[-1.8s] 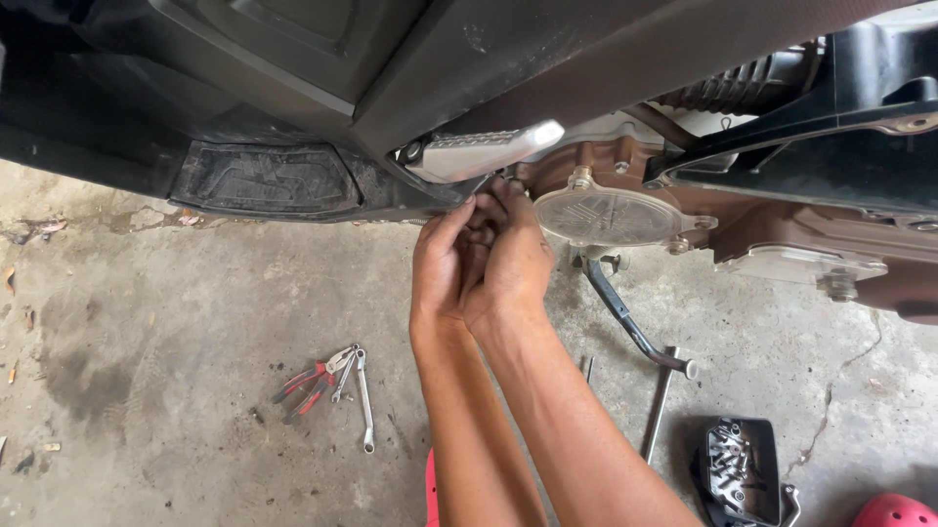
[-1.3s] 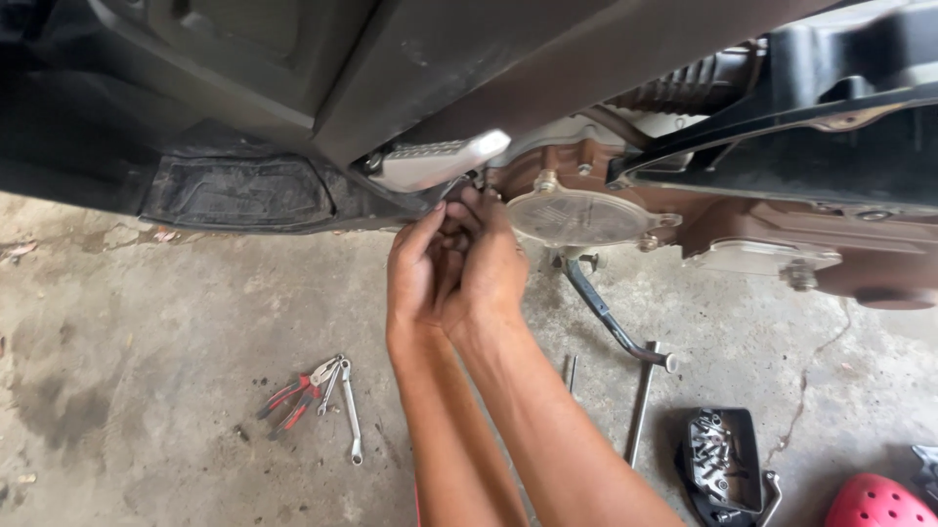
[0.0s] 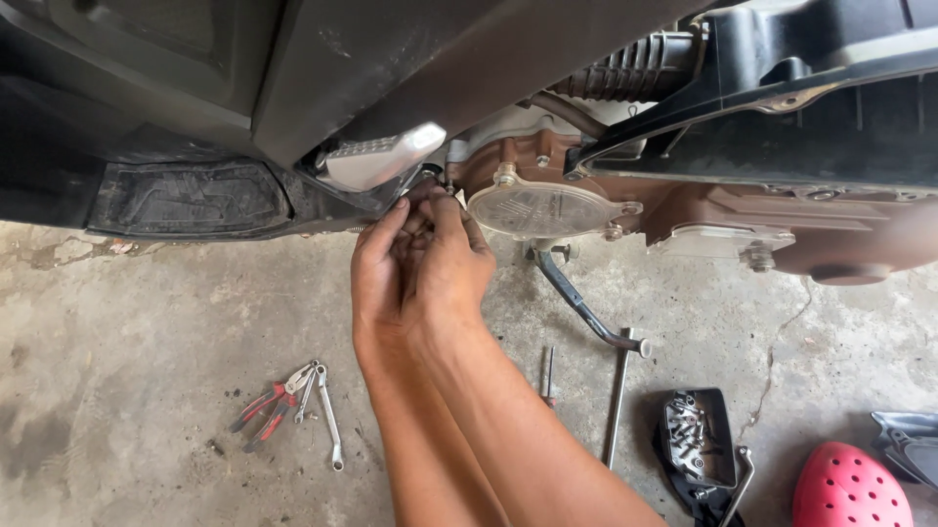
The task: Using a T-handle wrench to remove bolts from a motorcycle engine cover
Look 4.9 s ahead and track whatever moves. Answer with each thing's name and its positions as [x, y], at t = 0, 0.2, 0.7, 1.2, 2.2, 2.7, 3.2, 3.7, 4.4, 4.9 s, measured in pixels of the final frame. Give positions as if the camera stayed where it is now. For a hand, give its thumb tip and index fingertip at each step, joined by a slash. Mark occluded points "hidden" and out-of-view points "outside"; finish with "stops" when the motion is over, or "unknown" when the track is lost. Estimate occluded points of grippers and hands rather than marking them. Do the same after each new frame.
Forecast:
silver engine cover bolt: [447, 186] [445, 174] [453, 180] [451, 184] [449, 182] [449, 186] [450, 182] [441, 195] [428, 212] [428, 212]
left hand: [403, 205]/[425, 191] [403, 202]/[426, 191] [404, 209]/[426, 192] [403, 209]/[426, 191] [398, 209]/[417, 202] [399, 215]/[415, 206] [402, 208]/[418, 199] [437, 191]/[429, 186] [486, 271]/[468, 254] [818, 521]/[794, 433]
right hand: [452, 188]/[431, 190] [447, 183]/[430, 200] [461, 185]/[437, 186] [456, 196]/[438, 194] [454, 186]/[430, 185] [451, 194]/[428, 187] [449, 189]/[427, 184] [557, 353]/[559, 363] [704, 462]/[727, 475] [702, 438]/[700, 432]

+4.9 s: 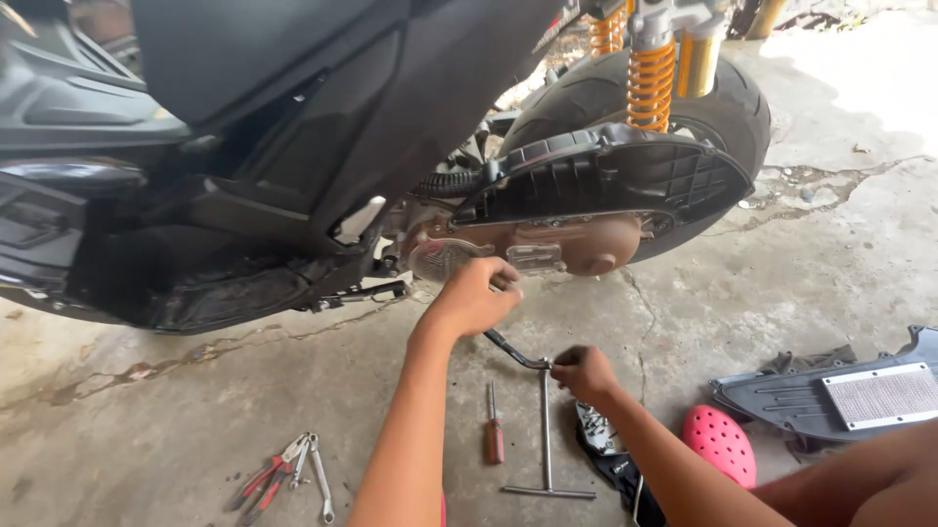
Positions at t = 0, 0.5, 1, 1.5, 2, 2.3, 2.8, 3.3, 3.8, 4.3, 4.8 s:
silver engine cover bolt: [554, 367] [485, 354] [546, 365] [489, 313] [453, 298] stops
left hand: [513, 297]/[515, 285] [458, 319]/[458, 305] [493, 344]/[494, 335] [480, 319]/[486, 319] [454, 298]/[456, 299] [452, 300]/[455, 301] [460, 295]/[461, 294] [457, 300]/[458, 297] [452, 299]/[453, 295] [436, 296]/[440, 291] [441, 296]/[447, 290]
right hand: [555, 373]/[556, 373] [486, 369]/[484, 365] [549, 371]/[546, 371] [501, 329]/[496, 326] [457, 305]/[458, 299] [451, 306]/[451, 301] [448, 306]/[451, 302] [451, 307]/[452, 304] [457, 301]/[450, 299] [459, 301]/[443, 295] [462, 292]/[447, 288]

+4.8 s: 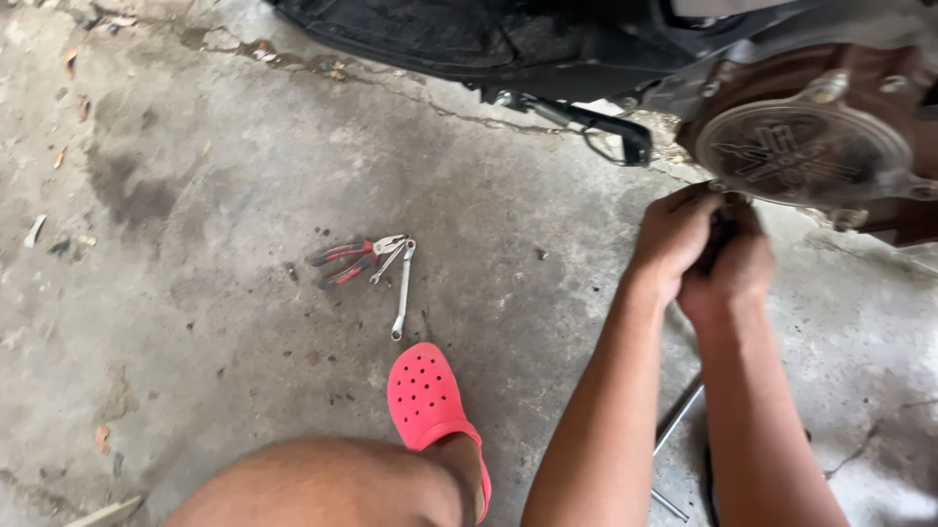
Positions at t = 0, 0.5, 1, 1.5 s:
left hand: [717, 202]/[726, 193] [723, 205]/[741, 199] [727, 217]/[744, 214] [711, 216]/[725, 213]
right hand: [742, 207]/[725, 188] [720, 196]/[700, 203] [731, 195]/[708, 194] [751, 199]/[712, 196]

